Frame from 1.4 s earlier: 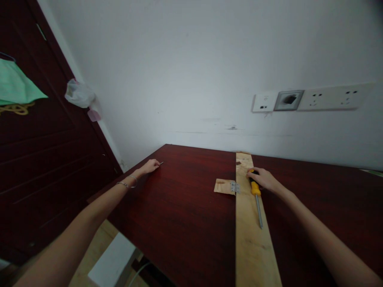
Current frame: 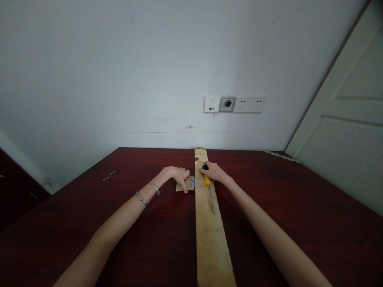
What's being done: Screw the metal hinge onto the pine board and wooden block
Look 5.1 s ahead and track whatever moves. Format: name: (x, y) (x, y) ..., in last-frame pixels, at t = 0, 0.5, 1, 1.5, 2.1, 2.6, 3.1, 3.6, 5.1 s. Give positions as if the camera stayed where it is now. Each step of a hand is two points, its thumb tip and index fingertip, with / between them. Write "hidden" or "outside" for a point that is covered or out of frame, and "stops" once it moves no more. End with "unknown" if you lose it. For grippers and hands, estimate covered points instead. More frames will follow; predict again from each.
yellow and black screwdriver: (208, 183) (208, 183) (208, 183) (213, 169) (217, 126) (210, 132) (208, 133) (206, 134) (205, 137)
small wooden block with metal hinge: (187, 184) (189, 176) (192, 170) (189, 165) (191, 168) stops
left hand: (185, 194)/(188, 180) (188, 186)/(191, 172) (190, 179)/(194, 167) (191, 175)/(194, 163) (194, 179)/(197, 166) stops
right hand: (200, 170)/(203, 168) (200, 171)/(203, 167) (202, 176)/(205, 173) (205, 159)/(207, 158) (218, 121)/(233, 98) (208, 127)/(222, 105) (207, 129)/(220, 107) (205, 130)/(217, 109) (200, 130)/(208, 109)

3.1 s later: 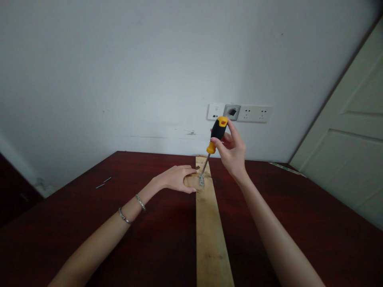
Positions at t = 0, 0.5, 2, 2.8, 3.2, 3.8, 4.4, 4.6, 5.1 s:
yellow and black screwdriver: (213, 144) (211, 146) (208, 147) (208, 151) (207, 151) stops
right hand: (212, 140)/(227, 117) (210, 141)/(224, 118) (205, 141)/(214, 119) (209, 145)/(208, 126) (207, 145)/(207, 126) (205, 146)/(205, 128) stops

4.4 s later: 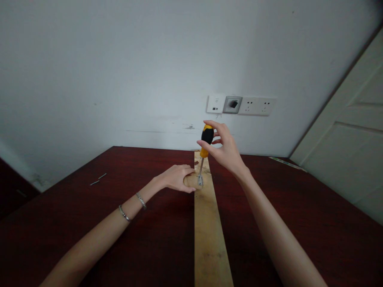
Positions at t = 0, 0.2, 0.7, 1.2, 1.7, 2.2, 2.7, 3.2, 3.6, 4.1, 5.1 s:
yellow and black screwdriver: (205, 148) (205, 147) (204, 147) (203, 149) (206, 145) (217, 157) (208, 190) stops
small wooden block with metal hinge: (192, 180) (192, 180) (192, 180) (192, 180) (191, 180) (189, 174) (188, 172) (188, 174) (189, 176) (190, 177) (192, 179)
left hand: (194, 191)/(196, 175) (194, 191)/(196, 175) (195, 191)/(196, 175) (194, 190)/(195, 175) (194, 189)/(196, 174) (190, 185)/(193, 169) (189, 183)/(191, 168) (190, 184)/(192, 170) (190, 187)/(194, 173) (192, 188)/(195, 172) (192, 189)/(196, 173)
right hand: (203, 142)/(204, 122) (205, 140)/(206, 121) (203, 142)/(205, 121) (199, 145)/(203, 125) (205, 139)/(209, 119) (212, 143)/(216, 131) (202, 178)/(201, 171) (202, 173)/(202, 168) (201, 169)/(198, 168) (201, 172)/(193, 164) (201, 173)/(192, 165)

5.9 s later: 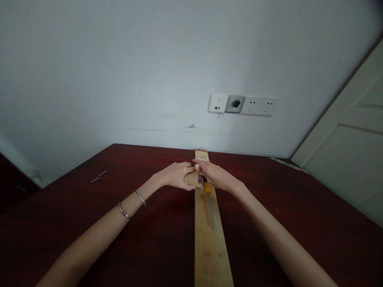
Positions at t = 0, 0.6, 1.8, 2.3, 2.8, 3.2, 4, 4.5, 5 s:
silver screw: (200, 175) (200, 172) (206, 165) (206, 166) (201, 168) (200, 168) (138, 165) (100, 187) (100, 187)
left hand: (193, 189)/(197, 173) (193, 188)/(197, 174) (193, 193)/(195, 178) (192, 197)/(196, 177) (196, 170)/(196, 167) (198, 171)/(200, 171) (137, 164)/(136, 167) (99, 184)/(96, 189) (99, 186)/(96, 192)
right hand: (202, 173)/(193, 161) (203, 170)/(193, 159) (208, 163)/(203, 150) (208, 164)/(202, 150) (204, 167)/(199, 150) (201, 169)/(195, 151) (209, 165)/(205, 160) (207, 169)/(205, 164) (206, 170)/(205, 165)

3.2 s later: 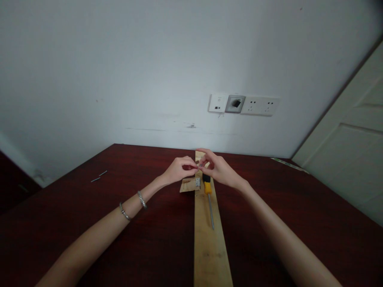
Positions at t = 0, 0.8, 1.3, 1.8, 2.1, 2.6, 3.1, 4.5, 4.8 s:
yellow and black screwdriver: (208, 191) (208, 191) (208, 191) (208, 191) (208, 191) (208, 191) (208, 191) (223, 150) (221, 151)
silver screw: (199, 168) (138, 165) (100, 186) stops
left hand: (198, 171)/(199, 170) (137, 164)/(136, 167) (99, 184)/(96, 188) (100, 186)/(96, 191) (99, 185)/(96, 191) (166, 193)/(172, 174) (193, 201)/(198, 178) (199, 196)/(202, 173) (198, 196)/(202, 173)
right hand: (201, 168)/(195, 151) (209, 165)/(205, 160) (207, 169)/(205, 164) (206, 170)/(205, 165) (206, 170)/(206, 165) (202, 178)/(205, 167) (200, 182)/(203, 172) (224, 147)/(237, 119) (221, 149)/(235, 120)

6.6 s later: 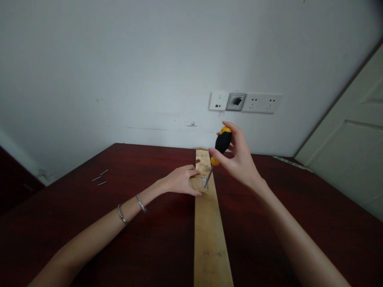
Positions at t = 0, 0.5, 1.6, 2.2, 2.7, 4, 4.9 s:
left hand: (201, 197)/(203, 177) (200, 197)/(202, 177) (198, 191)/(201, 172) (198, 190)/(201, 171) (199, 190)/(201, 171) stops
right hand: (213, 150)/(220, 124) (211, 151)/(214, 128) (211, 151)/(212, 128) (210, 151)/(213, 130) (211, 152)/(208, 131) (208, 152)/(211, 128) (207, 151)/(216, 125)

